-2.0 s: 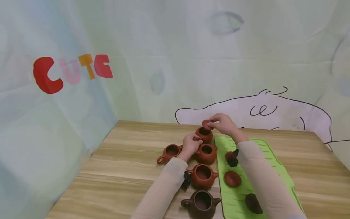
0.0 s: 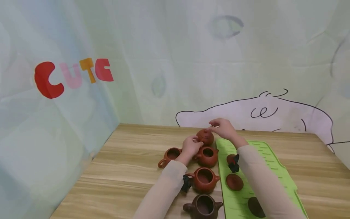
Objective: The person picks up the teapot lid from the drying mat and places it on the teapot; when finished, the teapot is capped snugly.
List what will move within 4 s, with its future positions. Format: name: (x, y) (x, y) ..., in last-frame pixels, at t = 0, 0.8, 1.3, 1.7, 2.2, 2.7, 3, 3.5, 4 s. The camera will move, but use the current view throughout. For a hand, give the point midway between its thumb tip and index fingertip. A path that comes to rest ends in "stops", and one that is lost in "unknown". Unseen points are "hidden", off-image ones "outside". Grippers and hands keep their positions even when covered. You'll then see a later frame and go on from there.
red clay teapot lid: (231, 159) (231, 159) (231, 159) (231, 159) (235, 161) (234, 161) (234, 161) (233, 153) (217, 142)
left hand: (194, 139) (172, 135) (162, 149) (160, 155) (158, 157) stops
right hand: (202, 125) (225, 132) (225, 145) (225, 150) (224, 156) (224, 158) (225, 159) (223, 150) (209, 139)

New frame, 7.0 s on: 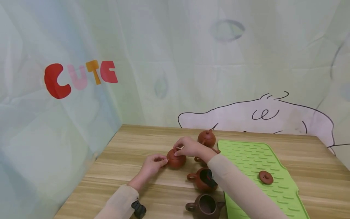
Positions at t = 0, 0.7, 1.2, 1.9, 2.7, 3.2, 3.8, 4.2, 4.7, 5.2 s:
small red clay teapot lid: (266, 178) (266, 178) (266, 178) (266, 178) (265, 177) (264, 174) (246, 154) (229, 147) (216, 147) (211, 150)
left hand: (161, 159) (168, 143) (185, 143) (195, 151) (195, 154) stops
right hand: (168, 150) (209, 141) (245, 153) (254, 167) (256, 175) (255, 171) (237, 153) (220, 146) (209, 146) (203, 148)

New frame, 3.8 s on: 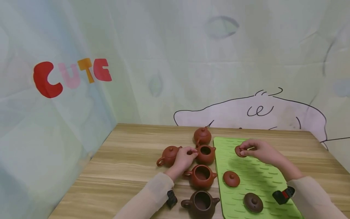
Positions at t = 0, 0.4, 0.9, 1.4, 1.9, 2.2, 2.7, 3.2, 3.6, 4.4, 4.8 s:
small red clay teapot lid: (241, 151) (224, 144) (212, 145) (206, 147) (205, 149) stops
left hand: (191, 152) (191, 152) (191, 152) (191, 152) (191, 152) (191, 152) (191, 152) (191, 152) (188, 150) (180, 161) (182, 168)
right hand: (232, 150) (216, 143) (204, 143) (199, 146) (198, 148) (198, 148) (197, 149) (197, 148) (202, 143) (225, 158) (223, 168)

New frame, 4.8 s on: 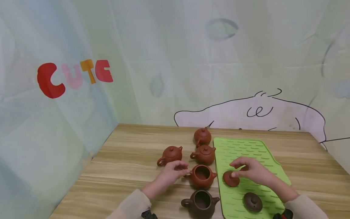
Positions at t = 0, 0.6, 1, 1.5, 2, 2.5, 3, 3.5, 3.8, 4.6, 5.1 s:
wide red clay teapot lid: (231, 178) (230, 178) (230, 178) (230, 179) (228, 171) (217, 169) (206, 169) (203, 172) stops
right hand: (223, 168) (222, 175) (222, 176) (222, 175) (220, 168) (210, 166) (198, 167) (194, 169) (194, 169) (195, 167) (219, 170)

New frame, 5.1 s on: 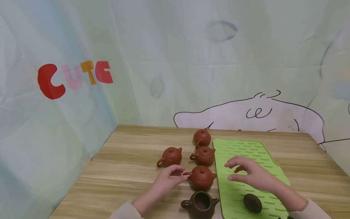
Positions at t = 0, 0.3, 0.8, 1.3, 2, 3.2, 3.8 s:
dark brown clay teapot lid: (253, 203) (253, 203) (253, 203) (252, 203) (252, 203) (213, 194) (203, 200)
left hand: (180, 172) (182, 185) (183, 195) (183, 200) stops
right hand: (219, 171) (234, 181) (242, 194) (242, 199) (242, 200) (204, 191) (193, 197)

